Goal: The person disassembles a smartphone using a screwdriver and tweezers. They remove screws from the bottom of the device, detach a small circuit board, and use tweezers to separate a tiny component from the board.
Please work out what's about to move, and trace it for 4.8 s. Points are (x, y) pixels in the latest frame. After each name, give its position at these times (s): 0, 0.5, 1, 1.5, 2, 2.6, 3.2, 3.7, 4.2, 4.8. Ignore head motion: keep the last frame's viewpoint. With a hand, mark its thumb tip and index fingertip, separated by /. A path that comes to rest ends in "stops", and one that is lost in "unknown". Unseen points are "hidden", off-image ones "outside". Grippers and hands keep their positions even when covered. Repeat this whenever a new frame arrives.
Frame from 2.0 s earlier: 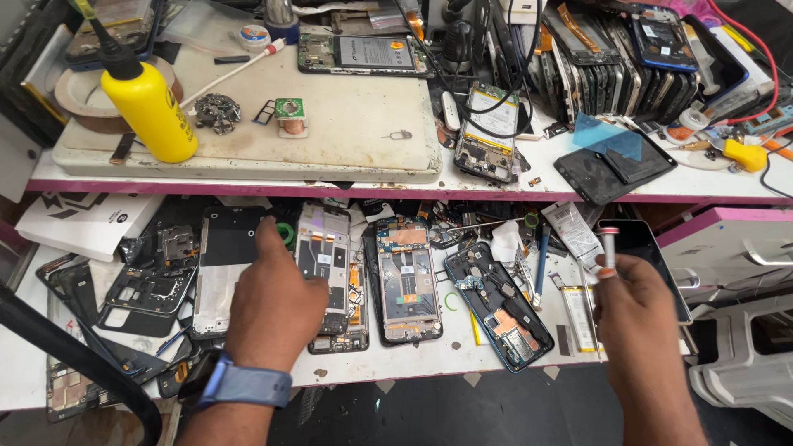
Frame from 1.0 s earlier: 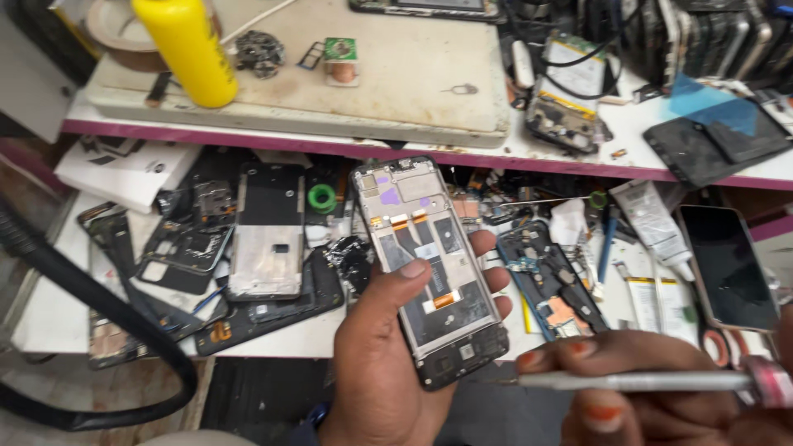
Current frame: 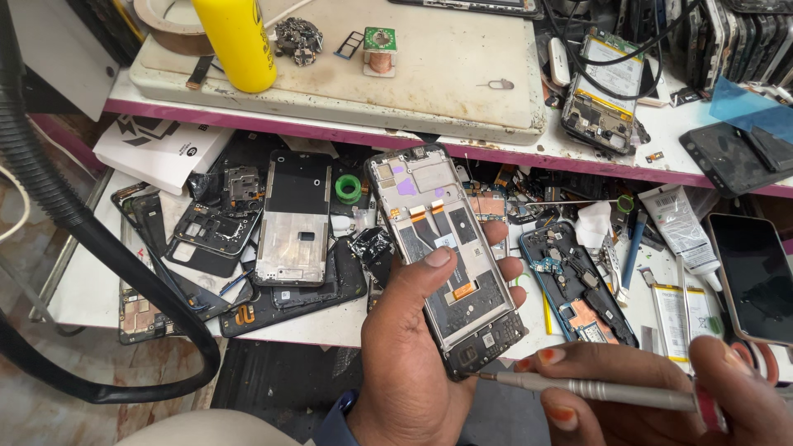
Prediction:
opened smartphone chassis with purple patches: (444, 258) (430, 264) (432, 268) (419, 262) (423, 257) (428, 258) (441, 262) (473, 269) (465, 264) (460, 264)
silver screwdriver with red cap: (601, 391) (559, 405) (552, 362) (537, 355) (540, 345) (566, 345) (591, 325) (602, 324) (589, 340) (577, 361)
left hand: (437, 255)/(465, 211) (424, 243)/(482, 229) (413, 253)/(451, 237) (407, 254)/(439, 234) (400, 255)/(448, 235) (395, 245)/(454, 223) (393, 259)/(470, 248) (421, 261)/(491, 237) (415, 256)/(489, 231) (414, 251)/(481, 221)
right hand: (624, 368)/(620, 334) (575, 358)/(516, 355) (520, 373)/(606, 316) (500, 384)/(576, 323) (505, 376)/(583, 301) (551, 350)/(639, 287) (578, 331)/(695, 286) (508, 341)/(718, 261) (530, 358)/(738, 311) (572, 365)/(682, 315)

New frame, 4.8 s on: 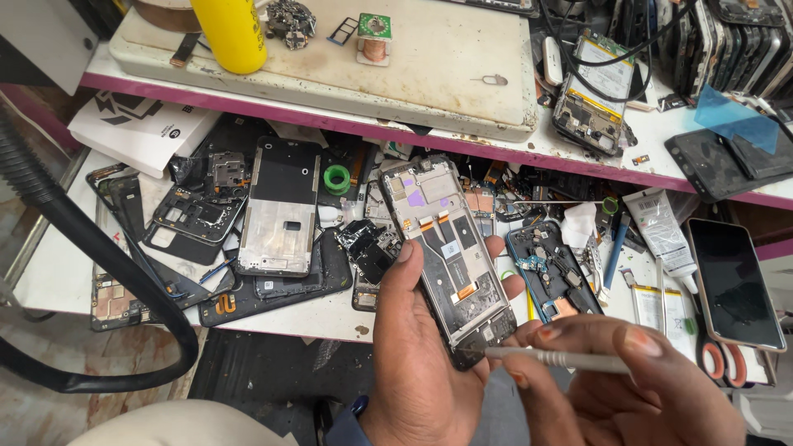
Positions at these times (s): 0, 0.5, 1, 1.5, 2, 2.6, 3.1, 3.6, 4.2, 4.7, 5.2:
silver screwdriver with red cap: (558, 358) (556, 340) (560, 342) (561, 338) (563, 338) (590, 315) (607, 311) (617, 319) (603, 330) stops
left hand: (402, 244)/(469, 218) (400, 249)/(468, 226) (400, 241)/(477, 224) (402, 254)/(472, 236) (402, 251)/(470, 233) (462, 285)/(476, 209) (485, 325)/(502, 223) (467, 302)/(496, 227) (480, 317)/(482, 217) (476, 294)/(478, 212) (483, 293)/(480, 213)
right hand: (552, 361)/(660, 315) (535, 345)/(599, 293) (537, 354)/(618, 298) (541, 350)/(627, 287) (531, 346)/(667, 254) (545, 323)/(586, 271) (578, 310)/(721, 252) (572, 319)/(750, 278) (574, 335)/(681, 300) (574, 325)/(687, 289) (576, 334)/(684, 291)

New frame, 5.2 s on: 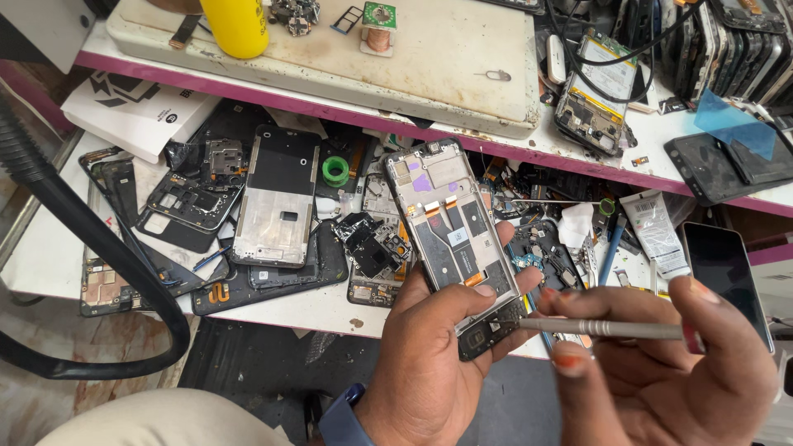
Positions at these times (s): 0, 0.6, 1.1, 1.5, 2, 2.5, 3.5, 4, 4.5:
silver screwdriver with red cap: (600, 328) (620, 324) (598, 302) (626, 308) (589, 328) (581, 323) (591, 330) (605, 327) (588, 306)
left hand: (478, 289)/(478, 210) (479, 293)/(484, 222) (479, 308)/(505, 226) (472, 314)/(483, 224) (471, 309)/(476, 208) (474, 310)/(475, 213) (473, 303)/(475, 212) (472, 303)/(474, 216) (474, 304)/(480, 221)
right hand: (570, 332)/(678, 293) (595, 320)/(739, 276) (580, 303)/(688, 255) (607, 310)/(734, 269) (557, 331)/(672, 306) (565, 324)/(647, 282) (558, 331)/(657, 291) (582, 322)/(708, 266) (575, 310)/(664, 250)

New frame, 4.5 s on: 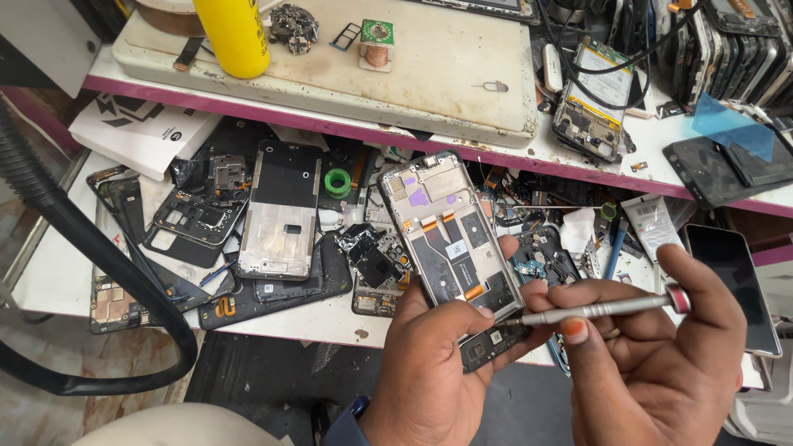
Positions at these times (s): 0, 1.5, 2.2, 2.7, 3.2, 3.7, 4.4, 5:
opened smartphone chassis with purple patches: (455, 259) (395, 256) (400, 258) (408, 254) (423, 258) stops
silver screwdriver with red cap: (592, 311) (514, 339) (530, 335) (542, 332) (570, 314) (580, 312) (579, 330) (566, 331)
left hand: (478, 312)/(482, 229) (426, 301)/(425, 233) (429, 290)/(428, 231) (435, 289)/(439, 234) (436, 285)/(454, 234) (450, 320)/(458, 233) (448, 313)/(452, 232) (459, 306)/(460, 242)
right hand: (579, 315)/(666, 254) (482, 368)/(545, 316) (518, 356)/(579, 298) (521, 346)/(613, 273) (549, 325)/(649, 263) (562, 319)/(664, 268) (541, 338)/(645, 288) (539, 355)/(613, 301)

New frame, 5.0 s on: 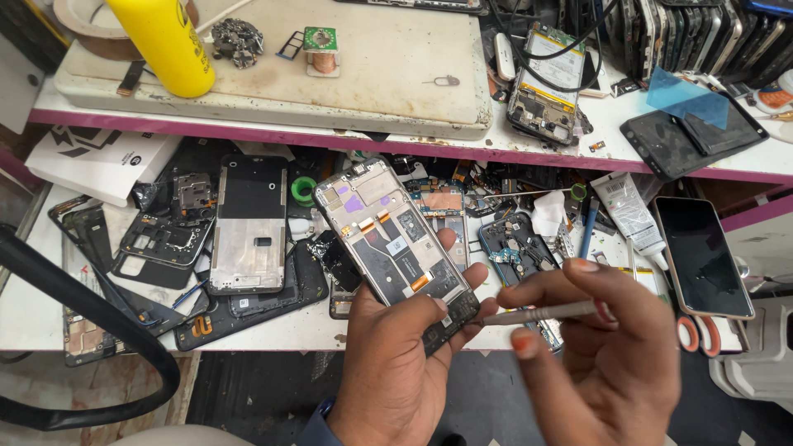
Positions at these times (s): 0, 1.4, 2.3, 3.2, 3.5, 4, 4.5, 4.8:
silver screwdriver with red cap: (543, 313) (550, 302) (549, 290) (587, 299) (557, 311) (559, 300) (564, 301) (568, 295)
left hand: (439, 300)/(437, 237) (427, 295)/(425, 236) (442, 316)/(445, 214) (437, 299)/(444, 209) (433, 302)/(433, 222) (431, 297)/(434, 227) stops
right hand: (520, 339)/(583, 279) (535, 322)/(621, 239) (534, 300)/(610, 230) (561, 299)/(661, 249) (529, 317)/(592, 267) (528, 315)/(607, 254) (532, 311)/(619, 250) (543, 306)/(620, 242)

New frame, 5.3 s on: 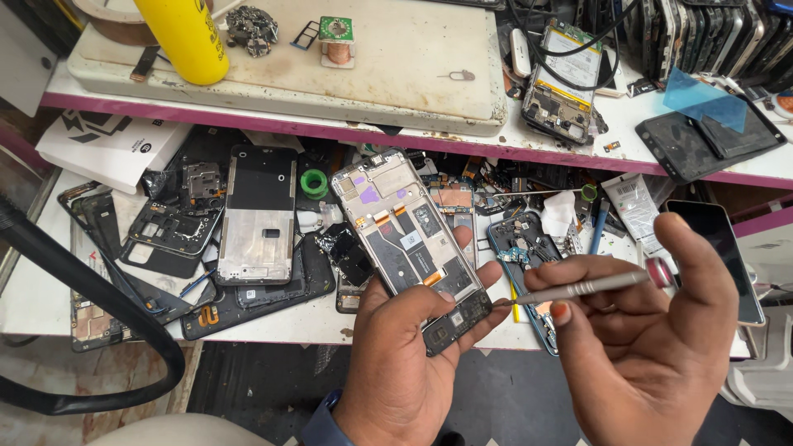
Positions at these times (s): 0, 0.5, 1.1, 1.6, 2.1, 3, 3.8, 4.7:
silver screwdriver with red cap: (582, 289) (568, 288) (589, 283) (614, 284) (605, 301) (570, 302) (583, 295) (607, 296)
left hand: (444, 289)/(446, 217) (440, 299)/(451, 227) (444, 309)/(451, 210) (442, 300)/(454, 210) (461, 298)/(453, 209) (452, 286)/(455, 231) (450, 285)/(453, 229) (450, 285)/(454, 218)
right hand: (562, 303)/(666, 224) (554, 297)/(637, 234) (573, 285)/(659, 234) (601, 276)/(691, 232) (564, 298)/(668, 258) (550, 315)/(612, 275) (565, 303)/(638, 247) (586, 297)/(718, 232)

